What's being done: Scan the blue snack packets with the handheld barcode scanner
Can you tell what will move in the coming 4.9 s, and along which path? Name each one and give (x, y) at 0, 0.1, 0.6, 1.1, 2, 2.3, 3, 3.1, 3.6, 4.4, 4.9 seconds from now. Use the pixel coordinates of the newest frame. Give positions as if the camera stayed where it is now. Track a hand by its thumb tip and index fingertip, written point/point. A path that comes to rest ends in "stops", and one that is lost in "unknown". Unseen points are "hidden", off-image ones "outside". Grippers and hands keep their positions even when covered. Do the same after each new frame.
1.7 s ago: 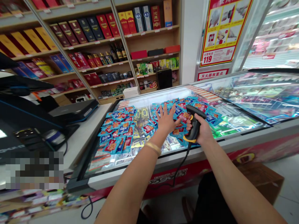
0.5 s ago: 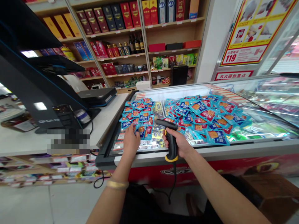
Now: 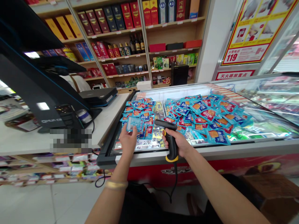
black and yellow barcode scanner: (171, 139) (170, 140) (171, 141) (169, 142) (214, 123) (226, 123) (215, 120) (209, 121) (183, 132) (179, 138) (179, 139)
blue snack packet: (135, 124) (137, 126) (141, 128) (145, 129) (185, 106) hidden hidden hidden hidden hidden hidden
blue snack packet: hidden hidden hidden hidden (138, 133) (138, 133) (138, 133) (138, 133) (138, 133) (152, 123) (156, 123)
left hand: (135, 126)/(133, 123) (138, 127)/(133, 123) (139, 127)/(138, 125) (144, 129)/(142, 125) (184, 111)/(189, 108) (204, 122)/(203, 108) (181, 121)/(176, 106) (169, 123)/(164, 109) (143, 136)/(138, 127) (152, 128)/(149, 120) (154, 129)/(153, 120)
right hand: (164, 129)/(163, 134) (164, 130)/(163, 134) (164, 131)/(163, 135) (161, 133)/(161, 138) (214, 113)/(209, 117) (227, 112)/(222, 116) (215, 110)/(211, 114) (210, 111)/(205, 115) (180, 122)/(178, 126) (174, 129)/(172, 133) (174, 129)/(172, 134)

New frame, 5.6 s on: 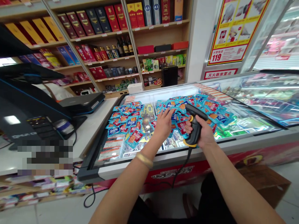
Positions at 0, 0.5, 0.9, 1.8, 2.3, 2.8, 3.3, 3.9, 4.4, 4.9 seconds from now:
black and yellow barcode scanner: (195, 126) (198, 126) (171, 135) (159, 149) (158, 150) (165, 143) (201, 118) (190, 121) (162, 137) (163, 139)
blue snack packet with red label: (135, 138) (135, 138) (135, 138) (128, 135) (128, 135) (153, 120) (176, 107) hidden hidden hidden
blue snack packet: hidden hidden hidden hidden hidden hidden hidden hidden (128, 126) (130, 120)
left hand: (171, 119)/(175, 111) (169, 126)/(164, 112) (140, 140)/(129, 127) (122, 132)/(129, 131) (122, 133)/(129, 131) unknown
right hand: (194, 116)/(190, 119) (197, 117)/(194, 120) (169, 125)/(168, 129) (150, 140)/(151, 145) (147, 144)/(150, 149) (158, 132)/(158, 136) (200, 108)/(197, 112) (188, 111)/(186, 115) (157, 126)/(157, 131) (158, 128)/(157, 133)

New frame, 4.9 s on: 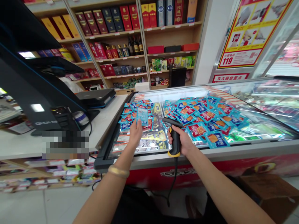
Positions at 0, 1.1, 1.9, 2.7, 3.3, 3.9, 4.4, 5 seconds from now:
black and yellow barcode scanner: (175, 136) (174, 138) (217, 119) (170, 126) (169, 129) (169, 131) (167, 134) (199, 119)
blue snack packet: (143, 116) (153, 123) (185, 109) hidden hidden hidden hidden hidden
blue snack packet with red label: (147, 125) (147, 125) (147, 125) (147, 125) (147, 125) (145, 121) (146, 122) (180, 105)
left hand: (140, 119)/(143, 118) (149, 128)/(150, 123) (193, 113)/(190, 106) (150, 127)/(143, 118) (151, 130)/(143, 118) (147, 123)/(147, 123) (148, 124)/(148, 126) (181, 108)/(178, 100)
right hand: (170, 126)/(169, 130) (168, 127)/(167, 132) (218, 109)/(214, 113) (165, 116)/(165, 121) (164, 120)/(163, 124) (163, 122)/(161, 126) (160, 124)/(160, 129) (198, 108)/(195, 113)

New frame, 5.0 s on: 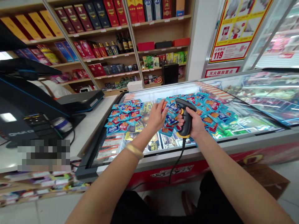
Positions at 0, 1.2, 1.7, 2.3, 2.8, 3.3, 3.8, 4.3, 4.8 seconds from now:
black and yellow barcode scanner: (186, 118) (154, 115) (155, 115) (152, 118) (151, 119) (150, 120) (164, 110) (194, 104) (175, 106)
blue snack packet: hidden (136, 115) (135, 110) (133, 110) (137, 110) (137, 112) (145, 107) (173, 106) hidden
left hand: (167, 107)/(165, 99) (141, 119)/(136, 113) (135, 112)/(134, 112) (129, 108)/(131, 108) (139, 115)/(140, 115) (139, 115)/(140, 115) (146, 110)/(147, 103) (185, 112)/(177, 101) (149, 115)/(143, 105)
right hand: (185, 107)/(181, 112) (149, 104)/(149, 111) (151, 106)/(151, 110) (147, 110)/(146, 114) (145, 110)/(146, 116) (143, 112)/(145, 117) (160, 100)/(159, 105) (193, 94)/(190, 99) (171, 94)/(170, 100)

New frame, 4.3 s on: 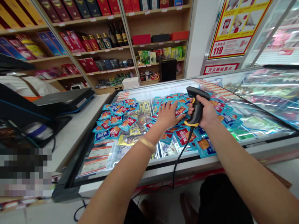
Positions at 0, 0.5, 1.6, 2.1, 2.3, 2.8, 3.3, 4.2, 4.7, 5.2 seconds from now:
black and yellow barcode scanner: (197, 106) (175, 108) (154, 127) (153, 128) (154, 127) (187, 109) (194, 111) (146, 126) stops
blue snack packet with red label: (128, 123) hidden (129, 114) (129, 114) (130, 112) (162, 115) (160, 116) hidden hidden hidden
blue snack packet: hidden hidden hidden hidden hidden hidden hidden hidden (109, 119) (104, 110)
left hand: (185, 115)/(177, 101) (145, 117)/(139, 106) (123, 107)/(130, 109) (123, 107)/(130, 109) (124, 106)/(129, 109) (166, 115)/(165, 107) (162, 114)/(159, 103) (122, 121)/(118, 115) (117, 117)/(116, 117) (107, 110)/(110, 110)
right hand: (195, 94)/(193, 101) (171, 95)/(170, 102) (144, 118)/(145, 123) (143, 120)/(145, 125) (144, 117)/(145, 123) (181, 97)/(180, 103) (188, 98)/(187, 103) (139, 116)/(138, 121) stops

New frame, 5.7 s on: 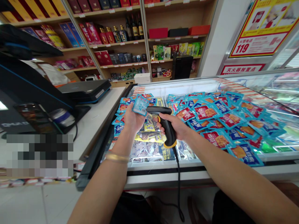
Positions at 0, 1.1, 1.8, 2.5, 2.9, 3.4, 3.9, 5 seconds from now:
black and yellow barcode scanner: (167, 126) (226, 107) (191, 114) (176, 123) (175, 124) (176, 122) (176, 121) (238, 107)
blue snack packet: (141, 105) (194, 100) hidden hidden hidden hidden hidden hidden
blue snack packet with red label: hidden hidden hidden (141, 116) (145, 106) (154, 111) (154, 109) (192, 104)
left hand: (133, 102)/(142, 100) (200, 107)/(199, 98) (157, 110)/(151, 99) (145, 116)/(146, 116) (142, 104)/(144, 102) (158, 111)/(158, 106) (157, 110)/(157, 106) (200, 109)/(198, 96)
right hand: (158, 114)/(158, 120) (223, 93)/(219, 99) (184, 100)/(183, 106) (168, 111)/(168, 116) (168, 112)/(167, 118) (169, 110)/(168, 116) (169, 109)/(169, 116) (237, 91)/(232, 98)

